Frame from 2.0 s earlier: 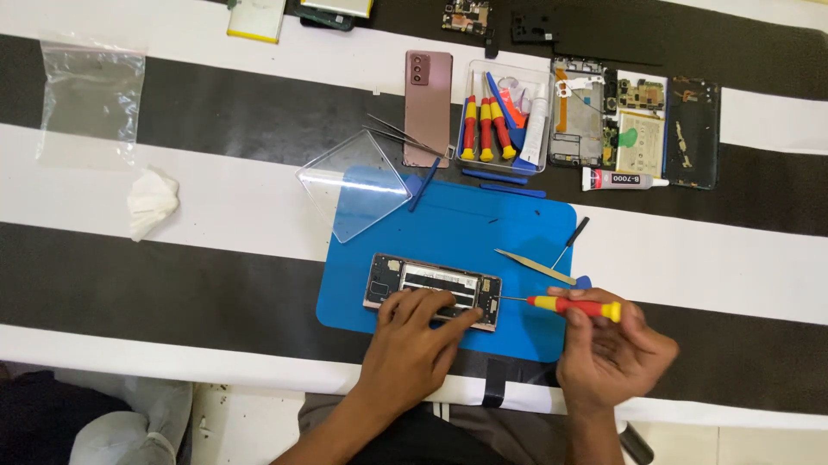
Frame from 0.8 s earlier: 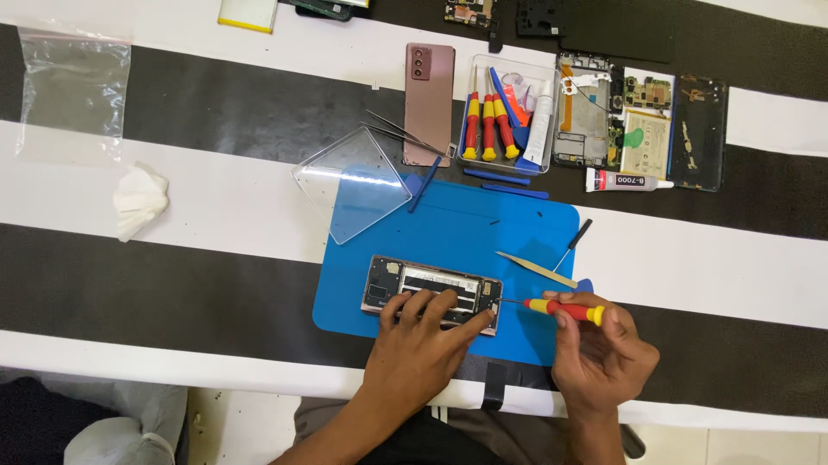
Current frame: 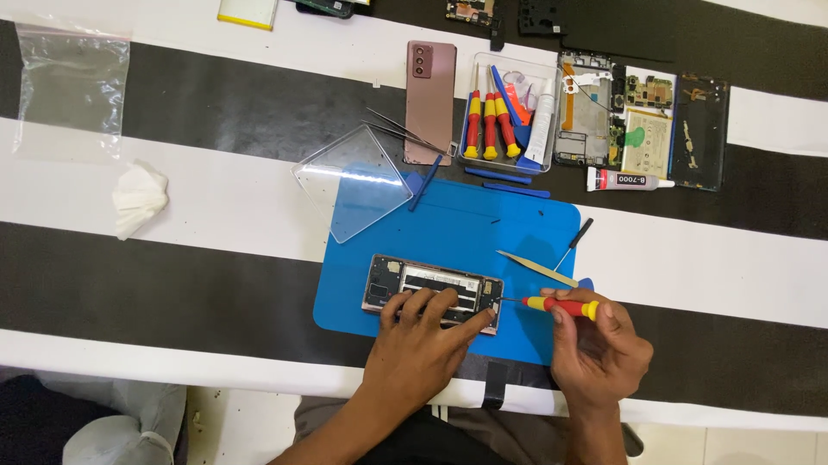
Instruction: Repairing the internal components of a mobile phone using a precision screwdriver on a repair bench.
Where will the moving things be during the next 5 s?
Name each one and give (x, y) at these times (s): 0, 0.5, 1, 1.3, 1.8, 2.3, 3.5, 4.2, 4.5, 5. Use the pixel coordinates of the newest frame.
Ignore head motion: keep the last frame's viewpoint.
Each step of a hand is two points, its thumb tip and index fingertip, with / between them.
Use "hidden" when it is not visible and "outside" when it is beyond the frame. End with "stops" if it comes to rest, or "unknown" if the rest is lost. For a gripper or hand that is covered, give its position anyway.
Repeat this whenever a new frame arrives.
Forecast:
red and yellow precision screwdriver: (555, 305) (544, 309) (543, 305) (546, 308) (529, 307) (535, 305) stops
right hand: (556, 314)/(598, 297) (545, 320)/(582, 309) (540, 317)/(577, 304) (531, 329)/(580, 304) (546, 311)/(525, 304) (516, 321)/(559, 311) (522, 313)/(558, 297) (534, 307)/(567, 314) (554, 307)/(566, 303) (527, 317)/(565, 305)

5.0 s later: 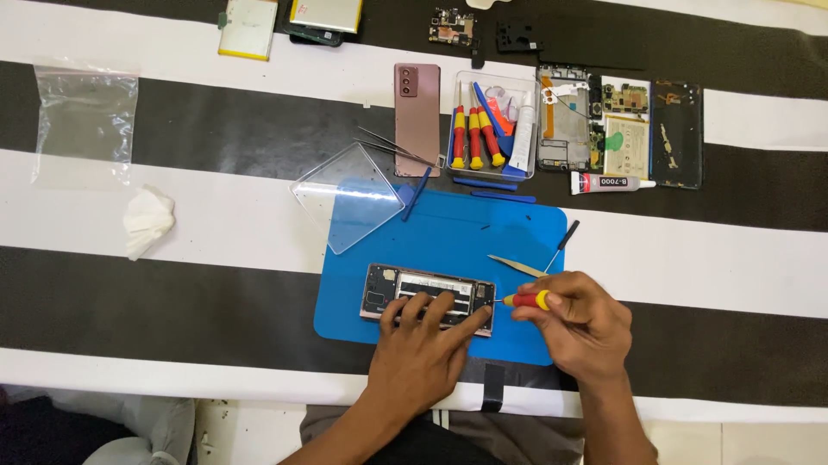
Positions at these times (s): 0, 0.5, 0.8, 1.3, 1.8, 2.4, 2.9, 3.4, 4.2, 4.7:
red and yellow precision screwdriver: (524, 300) (519, 293) (525, 299) (523, 300) (533, 299) (529, 301) (359, 205) (399, 160) (446, 176) (474, 204)
left hand: (463, 337)/(485, 310) (463, 341)/(484, 312) (463, 338)/(485, 312) (465, 337)/(485, 313) (464, 339)/(485, 310) (465, 338)/(486, 313) (459, 343)/(464, 329) (460, 346)/(479, 311) (413, 312)/(418, 278) (351, 263)/(360, 250)
right hand: (515, 317)/(548, 302) (516, 311)/(517, 298) (523, 308)/(541, 301) (535, 299)/(541, 312) (538, 302)/(558, 309) (523, 305)/(518, 301) (358, 207)/(375, 199) (395, 168)/(413, 159) (447, 182)/(482, 169) (486, 203)/(523, 191)

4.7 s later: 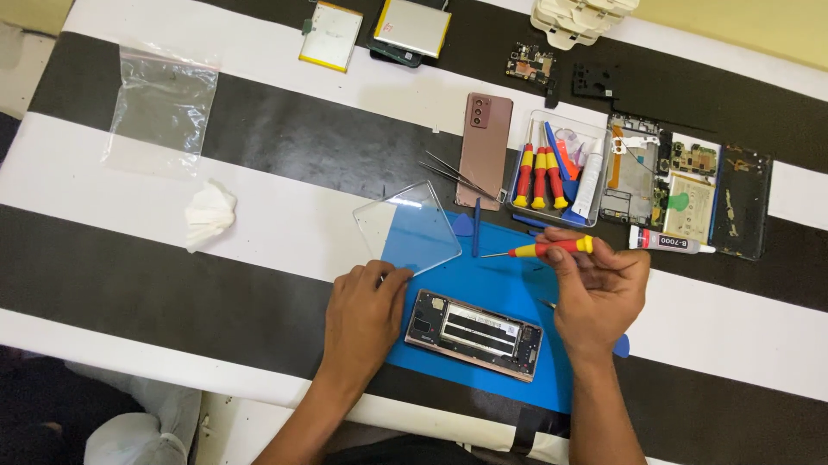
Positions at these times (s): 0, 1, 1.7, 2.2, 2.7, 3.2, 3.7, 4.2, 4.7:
red and yellow precision screwdriver: (541, 249) (557, 247) (645, 242) (617, 241) (598, 245) (509, 238) (431, 206) (531, 236) (615, 324)
clear plastic lid: (408, 232) (404, 246) (388, 247) (388, 253) (388, 253) (396, 255) (398, 255) (400, 256) (404, 259)
left hand: (402, 285)/(412, 273) (388, 302)/(400, 296) (410, 317)/(420, 292) (478, 366)/(479, 306) (478, 371)/(483, 324) (365, 253)/(361, 220) (365, 255)/(366, 224) (376, 261)/(382, 238) (519, 332)/(526, 323)
right hand: (553, 250)/(595, 245) (570, 243)/(610, 238) (673, 233)/(707, 249) (641, 232)/(674, 240) (617, 235)/(649, 240) (514, 240)/(556, 236) (436, 204)/(457, 201) (543, 236)/(583, 228) (648, 327)/(681, 336)

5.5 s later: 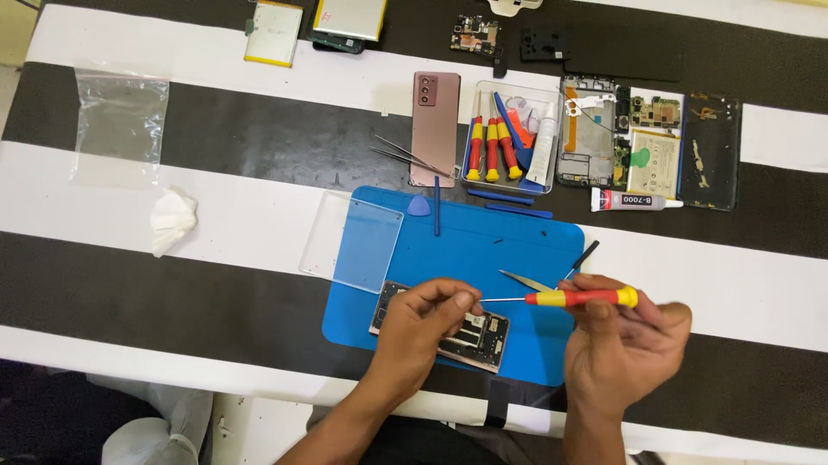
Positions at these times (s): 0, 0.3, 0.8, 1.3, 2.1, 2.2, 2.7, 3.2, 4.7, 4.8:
red and yellow precision screwdriver: (569, 298) (570, 311) (571, 319) (569, 315) (561, 334) (561, 334) (565, 329) (589, 335) (538, 346) (538, 346)
left hand: (468, 293)/(480, 295) (468, 298)/(481, 297) (467, 297)/(482, 294) (466, 297)/(482, 294) (468, 299)/(477, 291) (468, 299)/(477, 293) (470, 306)/(482, 296) (455, 331)/(468, 315) (470, 350)/(476, 323) (470, 350)/(476, 323)
right hand: (602, 298)/(639, 309) (596, 316)/(646, 331) (595, 320)/(652, 350) (591, 318)/(643, 343) (580, 344)/(646, 377) (584, 339)/(639, 372) (585, 336)/(645, 358) (605, 341)/(663, 365) (539, 355)/(574, 348) (540, 359)/(570, 346)

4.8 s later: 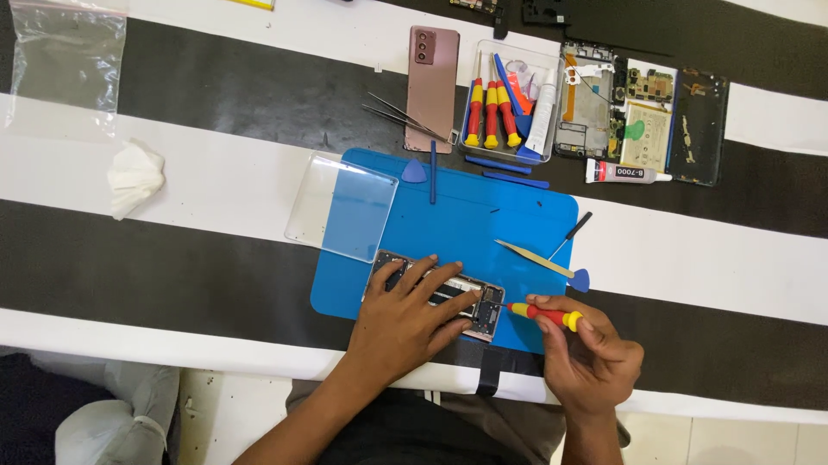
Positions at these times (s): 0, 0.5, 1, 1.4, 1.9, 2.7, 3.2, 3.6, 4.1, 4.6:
red and yellow precision screwdriver: (540, 313) (531, 321) (523, 312) (517, 311) (525, 311) (529, 323) (521, 318) (524, 314) (529, 325) (523, 326)
right hand: (539, 326)/(575, 311) (526, 334)/(557, 325) (510, 342)/(550, 313) (531, 322)/(531, 334) (504, 329)/(547, 312) (537, 331)/(545, 332) (501, 339)/(536, 317) (518, 322)/(542, 324) (532, 322)/(549, 324) (529, 324)/(533, 337)

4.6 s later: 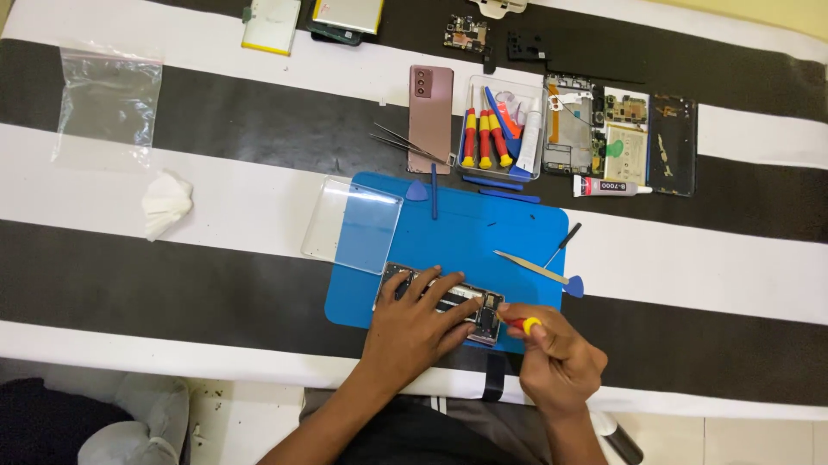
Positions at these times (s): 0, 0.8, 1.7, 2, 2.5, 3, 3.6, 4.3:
red and yellow precision screwdriver: (520, 323) (450, 197) (522, 230) (610, 306) (596, 307) (589, 307) (592, 316) (596, 322)
left hand: (470, 321)/(478, 299) (471, 322)/(475, 301) (469, 319)/(468, 299) (484, 318)/(486, 299) (514, 313)/(516, 302) (504, 306)/(508, 300) (499, 300)/(508, 303) (506, 304)/(511, 307)
right hand: (525, 322)/(530, 332) (448, 205)/(478, 196) (528, 236)/(575, 236) (626, 311)/(677, 323) (614, 314)/(657, 317) (604, 315)/(649, 315) (608, 324)/(658, 333) (612, 328)/(660, 343)

